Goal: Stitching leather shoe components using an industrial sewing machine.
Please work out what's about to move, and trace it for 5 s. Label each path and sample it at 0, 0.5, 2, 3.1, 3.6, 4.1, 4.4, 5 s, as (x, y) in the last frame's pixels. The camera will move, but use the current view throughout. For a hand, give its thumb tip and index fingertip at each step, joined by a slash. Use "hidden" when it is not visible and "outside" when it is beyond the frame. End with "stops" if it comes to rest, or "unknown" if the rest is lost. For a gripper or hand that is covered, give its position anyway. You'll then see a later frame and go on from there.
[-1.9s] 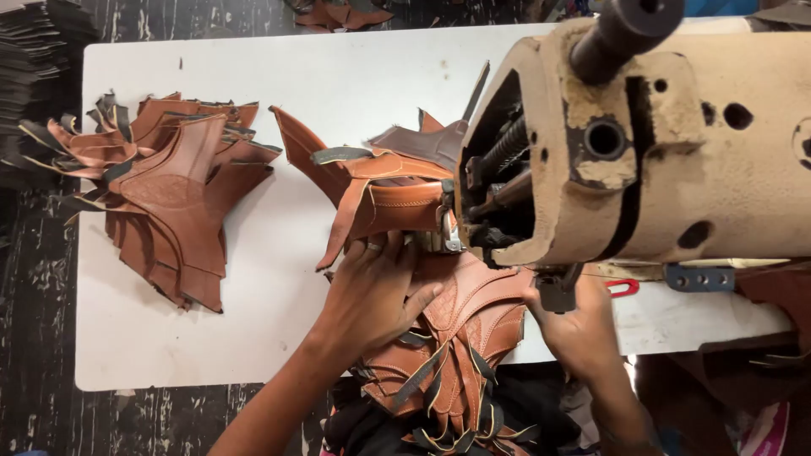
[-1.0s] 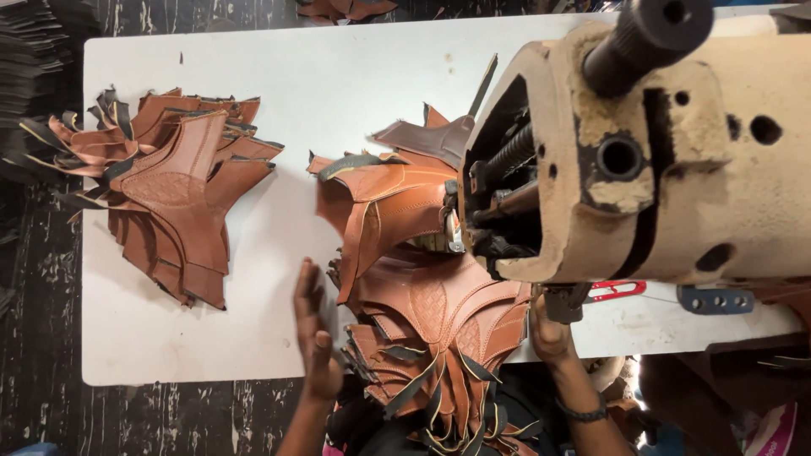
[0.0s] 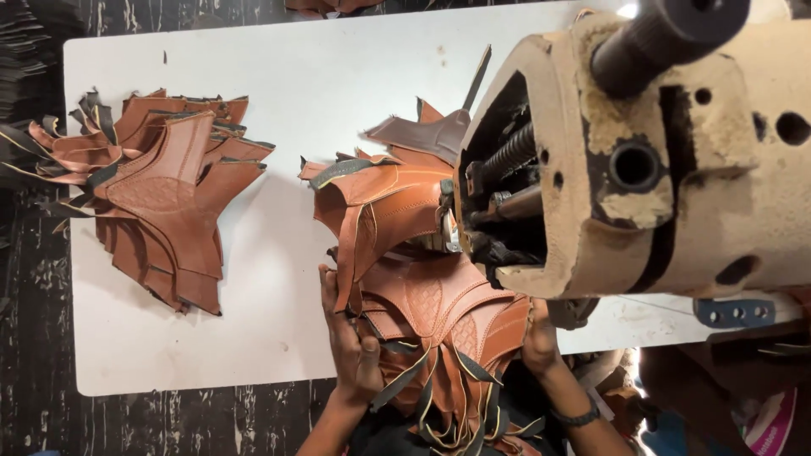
left hand: (368, 339)/(327, 275) (368, 313)/(342, 259) (371, 305)/(342, 259) (375, 304)/(341, 255) stops
right hand: (545, 315)/(514, 287) (550, 308)/(507, 304) (541, 291)/(521, 303) (547, 291)/(525, 276) (545, 291)/(524, 294) (542, 286)/(527, 283) (540, 286)/(523, 270) (542, 286)/(520, 273)

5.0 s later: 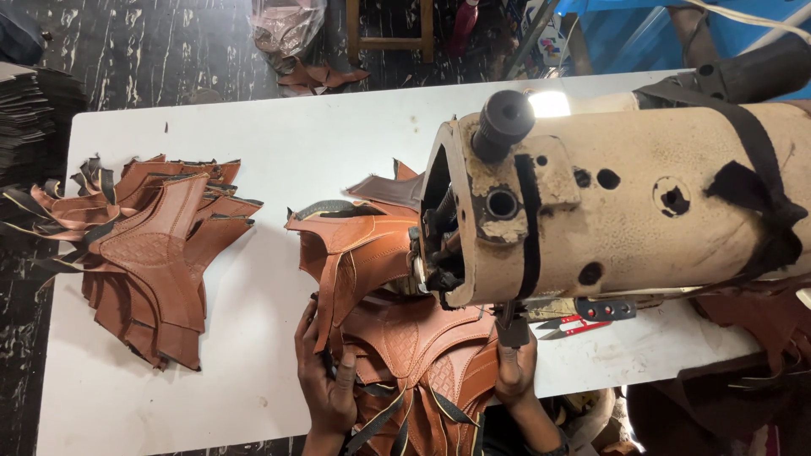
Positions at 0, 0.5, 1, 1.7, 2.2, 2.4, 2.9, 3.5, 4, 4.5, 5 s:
dark brown and tan leather upper: (399, 189) (399, 189) (399, 189) (399, 189) (386, 144) (389, 145) stops
red thread snips: (574, 326) (574, 326) (574, 326) (574, 326) (574, 326) (574, 326) (574, 326) (574, 326) (583, 312) (591, 299) (564, 318)
left hand: (349, 350)/(321, 306) (348, 348)/(322, 307) (347, 347)/(320, 304) (346, 343)/(319, 301) (346, 335)/(319, 297) (344, 333)/(318, 293) (343, 337)/(318, 297) (345, 336)/(317, 296) (344, 341)/(318, 297) (342, 344)/(316, 299) (343, 350)/(316, 302)

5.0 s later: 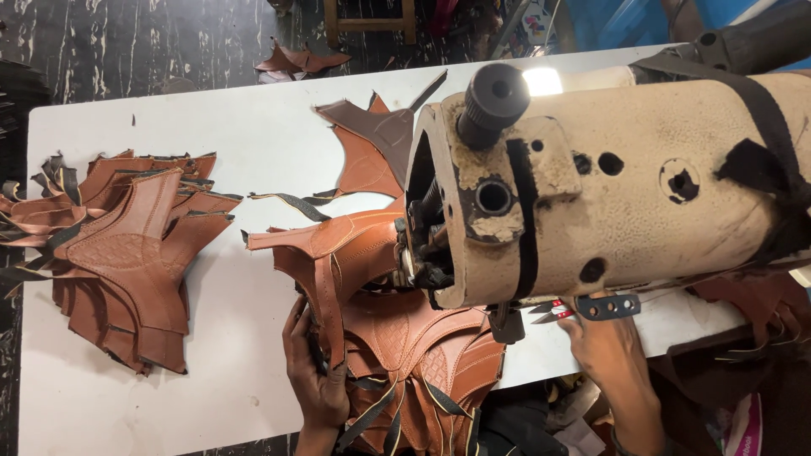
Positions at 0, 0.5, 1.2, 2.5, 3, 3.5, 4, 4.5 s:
right hand: (559, 323)/(577, 310) (569, 303)/(564, 290) (560, 309)/(563, 293) (558, 306)/(565, 281) (562, 287)/(561, 265) (555, 286)/(569, 303) (547, 296)/(559, 280) (543, 300)/(556, 277)

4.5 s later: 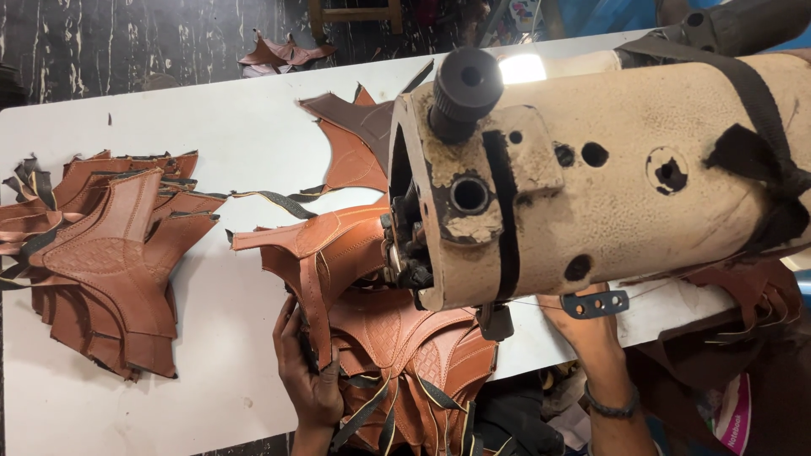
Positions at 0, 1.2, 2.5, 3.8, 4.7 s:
right hand: (535, 292)/(548, 269) (532, 289)/(543, 270) (532, 293)/(540, 270) (551, 284)/(553, 281) (530, 290)/(545, 273)

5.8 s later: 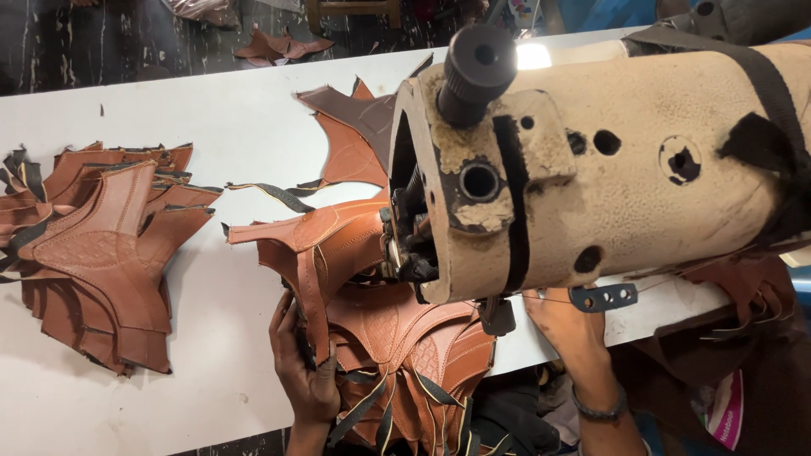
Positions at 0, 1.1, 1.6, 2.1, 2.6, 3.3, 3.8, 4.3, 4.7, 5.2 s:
right hand: (527, 286)/(538, 264) (533, 291)/(530, 280) (535, 281)/(523, 263) (536, 290)/(527, 271) (535, 290)/(536, 276) (535, 289)/(535, 267) (534, 290)/(533, 267) (534, 291)/(535, 269) (533, 292)/(536, 272) (532, 290)/(538, 279)

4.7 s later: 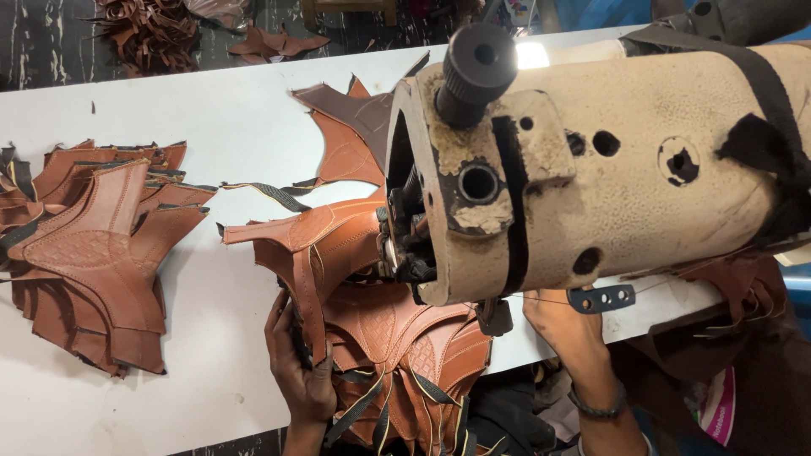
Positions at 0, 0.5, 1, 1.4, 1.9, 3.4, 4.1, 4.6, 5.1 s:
right hand: (531, 291)/(534, 271) (530, 289)/(536, 278) (535, 278)/(538, 254) (504, 254)/(528, 208) (494, 248)/(514, 205) (499, 266)/(506, 245) (502, 259)/(507, 243) (503, 261)/(507, 248) (505, 261)/(509, 251)

